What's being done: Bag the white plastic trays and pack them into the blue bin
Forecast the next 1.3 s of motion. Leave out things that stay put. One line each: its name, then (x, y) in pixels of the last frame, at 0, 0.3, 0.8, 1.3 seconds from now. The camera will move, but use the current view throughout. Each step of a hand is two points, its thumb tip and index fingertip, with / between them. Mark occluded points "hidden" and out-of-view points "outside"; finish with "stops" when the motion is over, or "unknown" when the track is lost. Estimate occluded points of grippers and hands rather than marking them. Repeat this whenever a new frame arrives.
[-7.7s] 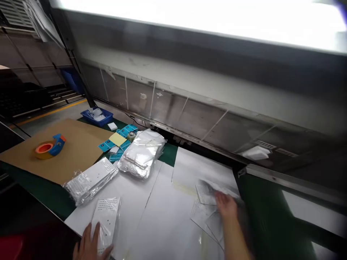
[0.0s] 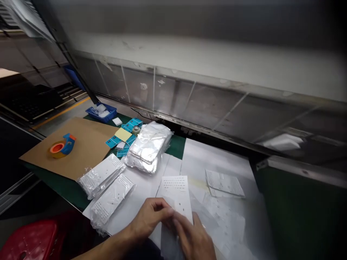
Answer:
white perforated plastic trays: (177, 206) (187, 209) hidden hidden
clear plastic bag: (170, 235) (176, 233) (189, 207) (193, 190)
left hand: (174, 211)/(173, 218) (168, 214)/(164, 219) (174, 192)/(177, 194) (167, 206)/(170, 199)
right hand: (175, 225)/(171, 215) (188, 222)/(182, 212) unknown

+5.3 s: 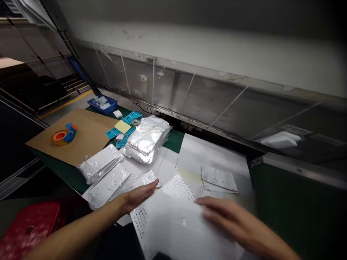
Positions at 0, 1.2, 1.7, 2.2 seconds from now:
white perforated plastic trays: (176, 227) hidden hidden (160, 163)
left hand: (158, 181)/(172, 197) (150, 161)/(153, 158) (149, 144)/(147, 145) (146, 138)/(145, 140)

